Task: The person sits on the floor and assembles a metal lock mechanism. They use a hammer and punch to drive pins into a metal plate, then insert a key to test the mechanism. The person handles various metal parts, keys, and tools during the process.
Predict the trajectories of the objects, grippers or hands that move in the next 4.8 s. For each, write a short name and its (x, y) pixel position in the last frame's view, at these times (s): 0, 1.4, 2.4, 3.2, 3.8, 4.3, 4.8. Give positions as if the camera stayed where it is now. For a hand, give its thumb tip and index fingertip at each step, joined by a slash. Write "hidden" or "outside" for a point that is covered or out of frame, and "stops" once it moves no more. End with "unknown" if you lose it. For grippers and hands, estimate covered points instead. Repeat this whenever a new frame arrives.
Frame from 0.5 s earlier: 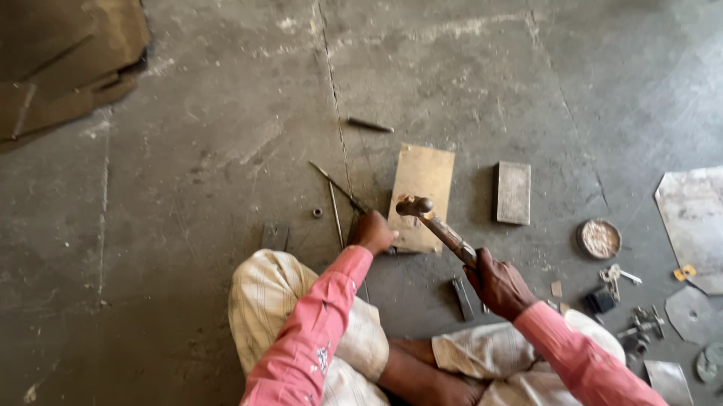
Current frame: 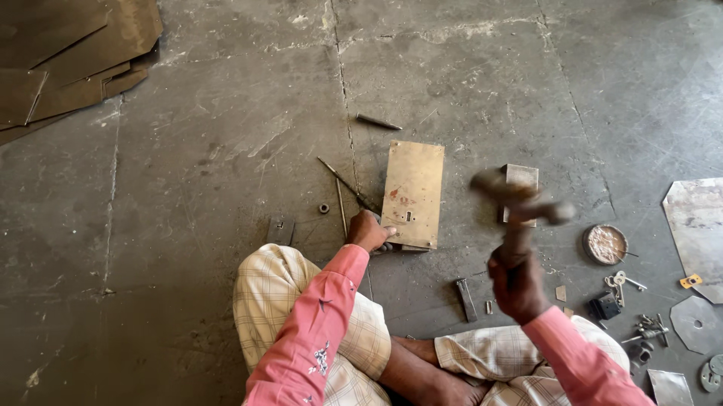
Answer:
ball-peen hammer with wooden handle: (517, 231) (506, 293) (500, 302) (499, 290) stops
rectangular brass lock plate with keyhole: (412, 195) (422, 199) (420, 242) (405, 240) (422, 234) stops
small brass keyhole piece: (690, 281) (690, 281) (690, 281) (690, 281) (532, 284) (428, 286) (348, 211)
left hand: (394, 230)/(374, 221) (407, 238)/(408, 221) (406, 234)/(391, 220) (396, 222)/(389, 215) (415, 216)/(404, 210) (470, 259)/(475, 262) (371, 209)/(373, 197)
right hand: (488, 260)/(496, 260) (499, 290)/(493, 300) (499, 283)/(511, 285) (646, 313)/(643, 313) (672, 280)/(678, 276) (646, 254)/(641, 254) (632, 251)/(635, 252)

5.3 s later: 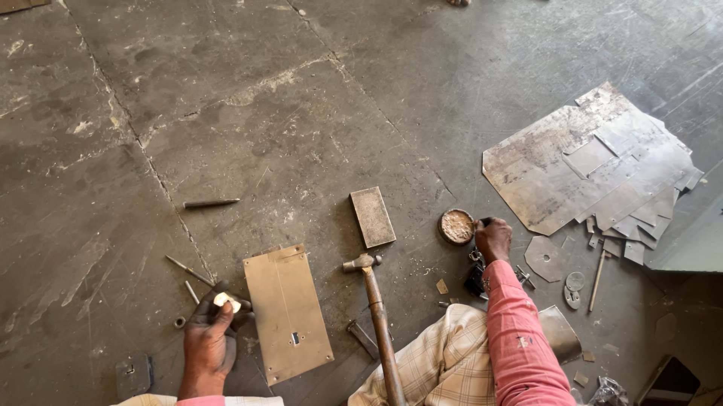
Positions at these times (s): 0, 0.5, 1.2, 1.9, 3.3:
small brass keyhole piece: (227, 302) (238, 296) (239, 295) (332, 302) (340, 311)
thin metal applicator pin: (474, 222) (472, 222) (470, 224) (359, 302) (333, 329)
left hand: (230, 305)/(225, 287) (232, 304)/(229, 287) (234, 304)/(228, 288) (312, 318)/(314, 301) (319, 324)/(322, 318)
right hand: (477, 219)/(480, 222) (476, 221)/(478, 221) (474, 223)/(476, 222) (376, 300)/(371, 294) (345, 322)/(341, 323)

